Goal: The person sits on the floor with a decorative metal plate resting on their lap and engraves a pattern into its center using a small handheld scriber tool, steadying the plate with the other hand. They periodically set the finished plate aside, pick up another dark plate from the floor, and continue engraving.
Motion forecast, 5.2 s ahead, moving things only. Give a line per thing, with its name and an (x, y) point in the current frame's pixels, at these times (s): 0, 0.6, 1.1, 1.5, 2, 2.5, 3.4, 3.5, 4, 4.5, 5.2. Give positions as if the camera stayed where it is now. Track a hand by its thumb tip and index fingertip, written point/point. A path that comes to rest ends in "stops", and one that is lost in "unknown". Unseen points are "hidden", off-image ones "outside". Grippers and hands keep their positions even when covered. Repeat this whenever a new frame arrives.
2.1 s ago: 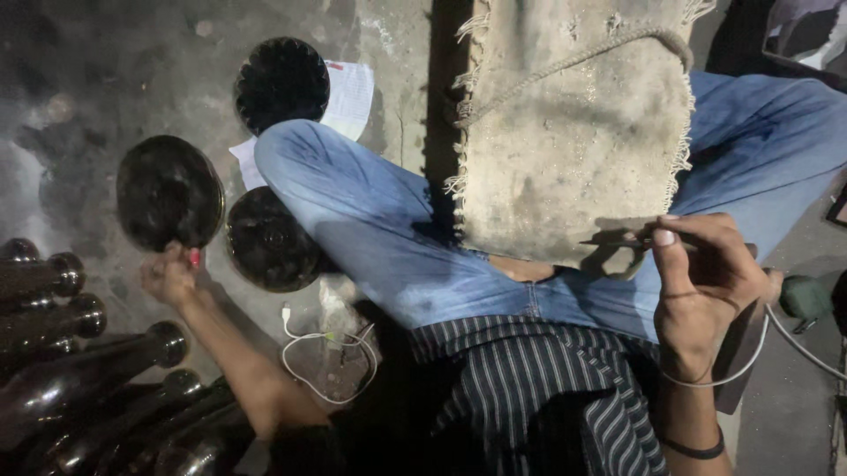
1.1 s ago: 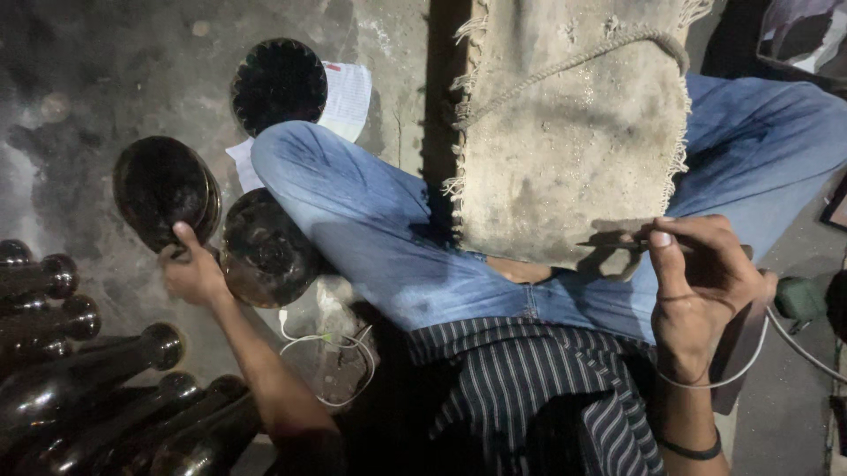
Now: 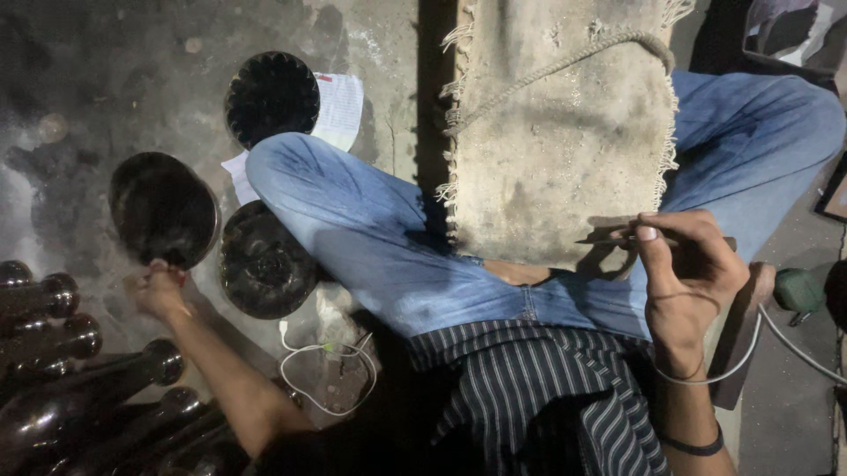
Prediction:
small metal scriber tool: (638, 241) (673, 241) (645, 202) (613, 200) (606, 200) (607, 200) (608, 226) (609, 227) (633, 215) (636, 218) (628, 209)
dark gold-rimmed metal plate: (164, 210) (279, 245) (563, 209) (553, 213) (546, 211) (547, 210) (550, 208) (551, 209) (548, 209) (565, 228) (563, 220)
left hand: (151, 256)/(138, 259) (200, 258)/(182, 246) (505, 154)/(503, 143) (497, 159)/(494, 155) (489, 161)/(487, 157) (489, 160)/(487, 156) (493, 159)/(490, 155) (492, 159)/(490, 155) (487, 166)/(484, 157) (527, 250)/(485, 206) (518, 228)/(487, 198)
right hand: (645, 226)/(645, 224) (647, 239)/(679, 214) (599, 206)/(619, 185) (575, 199)/(588, 188) (568, 199)/(575, 193) (572, 210)/(577, 203) (570, 229)/(576, 219) (572, 234)/(578, 223) (596, 215)/(612, 199) (601, 212)/(615, 199) (588, 210)/(595, 200)

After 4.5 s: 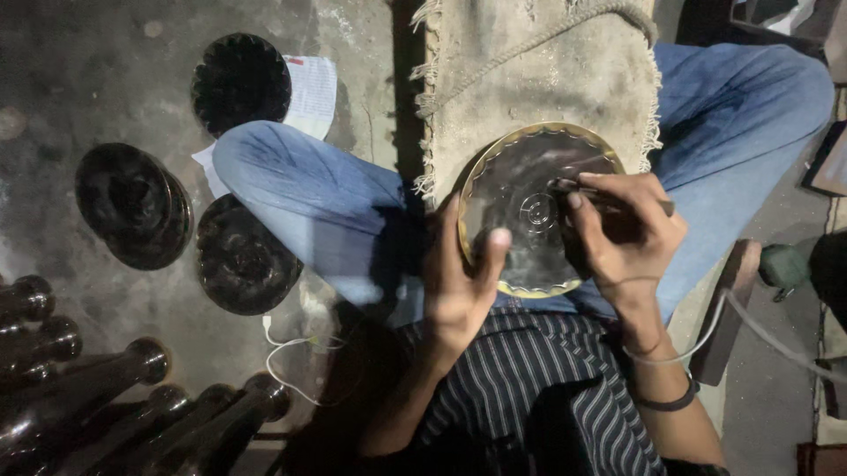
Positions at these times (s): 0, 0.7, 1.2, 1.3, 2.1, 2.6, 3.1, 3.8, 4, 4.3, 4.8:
small metal scriber tool: (611, 197) (603, 189) (599, 191) (599, 193) (591, 220) (588, 220) (605, 214) (591, 194) stops
dark gold-rimmed metal plate: (541, 210) (539, 202) (538, 202) (538, 203) (534, 200) (532, 198) (529, 194) (530, 205) stops
left hand: (503, 235)/(459, 191) (494, 213)/(463, 183) (491, 214)/(462, 186) (490, 214)/(461, 186) (485, 211)/(458, 183) (483, 210)/(457, 184) (482, 226)/(464, 197) (499, 237)/(461, 194) (502, 242)/(464, 203) (500, 239)/(458, 196) (504, 248)/(450, 205)
right hand: (576, 193)/(590, 179) (563, 191)/(569, 181) (561, 193)/(570, 184) (563, 195)/(568, 189) (552, 218)/(562, 213) (549, 222)/(553, 211) (568, 211)/(580, 200) (554, 195)/(565, 184) (552, 191)/(562, 184) (549, 190)/(559, 183) (556, 207)/(559, 193)

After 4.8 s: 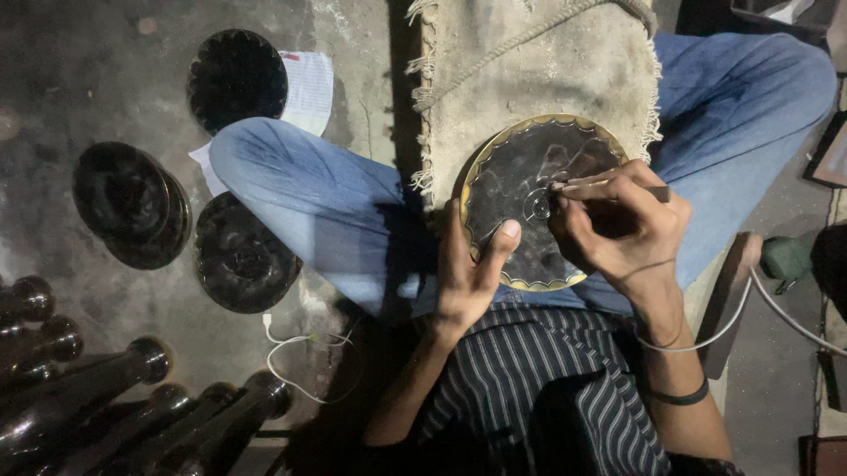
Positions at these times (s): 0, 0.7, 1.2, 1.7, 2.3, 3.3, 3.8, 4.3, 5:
small metal scriber tool: (607, 190) (610, 219) (608, 219) (609, 214) (660, 187) (616, 206) (612, 207) (623, 208) (603, 233)
left hand: (518, 247)/(462, 204) (511, 231)/(460, 197) (512, 243)/(493, 217) (496, 244)/(493, 218) (500, 249)/(491, 211) (513, 243)/(473, 192) (510, 241)/(467, 194) stops
right hand: (574, 204)/(577, 189) (570, 217)/(579, 212) (569, 223)/(574, 211) (575, 218)/(580, 208) (622, 170)/(635, 169) (578, 200)/(588, 196) (573, 206)/(577, 192) (583, 205)/(595, 194) (565, 229)/(574, 218)

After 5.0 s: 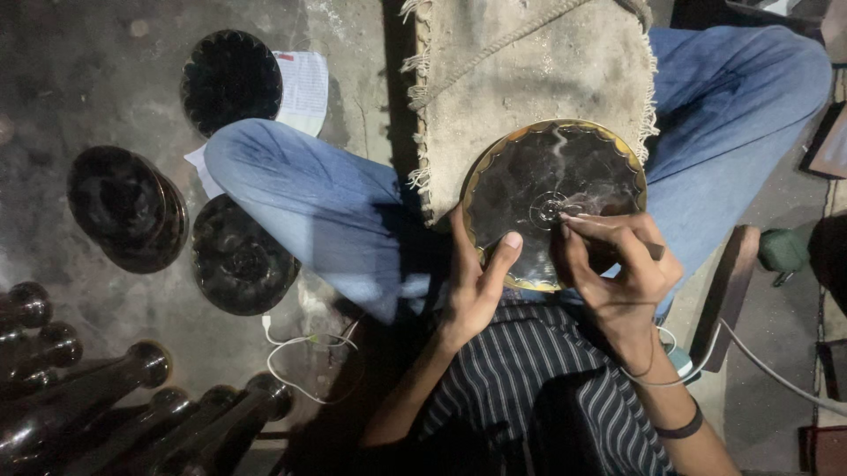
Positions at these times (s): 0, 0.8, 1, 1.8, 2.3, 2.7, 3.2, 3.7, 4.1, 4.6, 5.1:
small metal scriber tool: (609, 233) (679, 212) (673, 216) (624, 222) (636, 222) (647, 218) (660, 210) (688, 198) (703, 213) (626, 181) (614, 183)
dark gold-rimmed metal plate: (552, 206) (541, 204) (409, 181) (219, 252) (229, 255) stops
dark gold-rimmed metal plate: (116, 198) (116, 198) (116, 198) (116, 198) (114, 201) (120, 201) (115, 217) (21, 261) (503, 203) (559, 196) (548, 198)
left hand: (514, 239)/(473, 192) (497, 237)/(465, 197) (353, 237)/(323, 205) (177, 275)/(176, 263) (149, 218)/(115, 246) (151, 231)/(126, 252) (94, 253)/(76, 265) outside (404, 180)/(407, 187) (488, 161)/(479, 147) (482, 164)/(470, 147)
right hand: (570, 230)/(579, 219) (673, 210)/(685, 202) (688, 217)/(683, 201) (657, 216)/(652, 203) (664, 211)/(660, 199) (669, 207)/(665, 193) (656, 204)/(646, 192) (663, 207)/(700, 175) (672, 224)/(708, 201) (583, 190)/(601, 159) (571, 183)/(584, 171)

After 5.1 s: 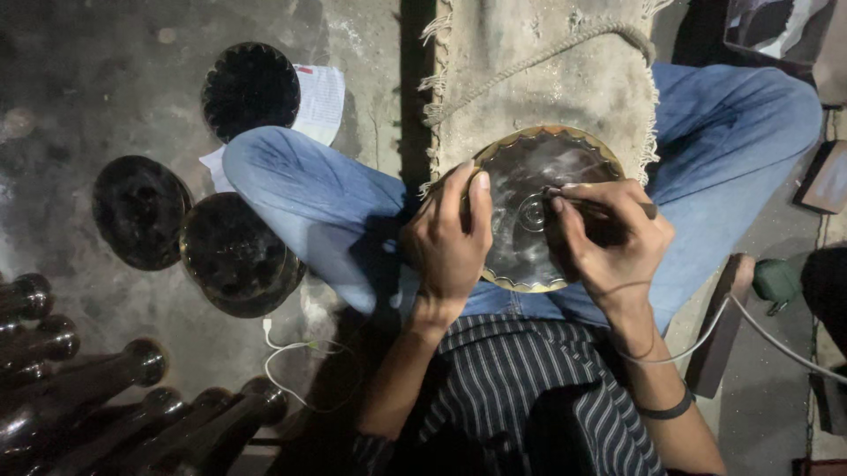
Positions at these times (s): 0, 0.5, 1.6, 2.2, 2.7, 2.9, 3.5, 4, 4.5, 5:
small metal scriber tool: (600, 201) (596, 194) (586, 199) (587, 227) (585, 227) (583, 229) (611, 218) (619, 219) (603, 221) (598, 223)
left hand: (481, 177)/(471, 162) (485, 171)/(471, 153) (473, 171)/(462, 158) (473, 172)/(462, 159) (472, 173)/(462, 158) (470, 173)/(462, 160) (470, 177)/(465, 168) (498, 268)/(454, 228) (498, 251)/(463, 212) (499, 251)/(463, 208)
right hand: (561, 200)/(574, 189) (558, 196)/(567, 187) (551, 208)/(556, 191) (553, 222)/(564, 213) (549, 226)/(555, 217) (546, 232)/(550, 221) (578, 223)/(588, 213) (582, 218)/(596, 206) (568, 213)/(576, 207) (565, 215)/(573, 208)

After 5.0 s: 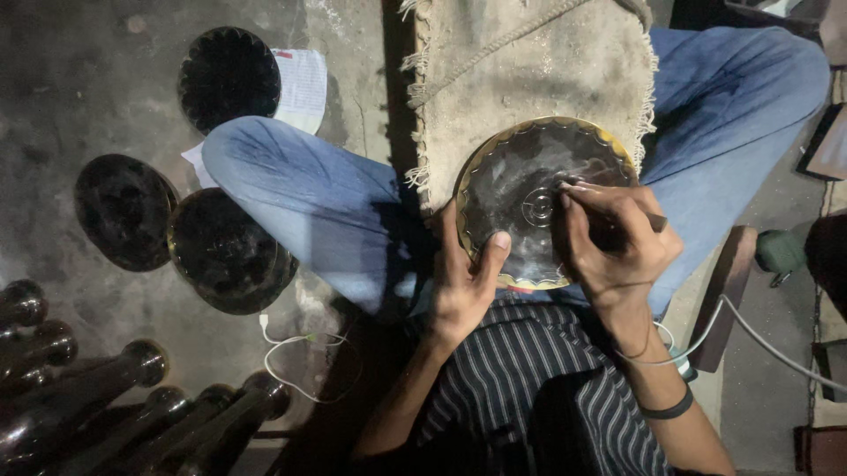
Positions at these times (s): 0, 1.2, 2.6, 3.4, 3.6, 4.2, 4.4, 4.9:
small metal scriber tool: (610, 204) (600, 222) (605, 184) (602, 182) (600, 182) (604, 209) stops
left hand: (504, 238)/(462, 193) (505, 229)/(469, 186) (495, 207)/(459, 162) stops
right hand: (573, 197)/(583, 188) (564, 220)/(573, 209) (567, 188)/(578, 176) (561, 186)/(570, 174) (562, 191)/(569, 178) (569, 213)/(575, 199) (567, 213)/(573, 201) (571, 223)/(570, 206)

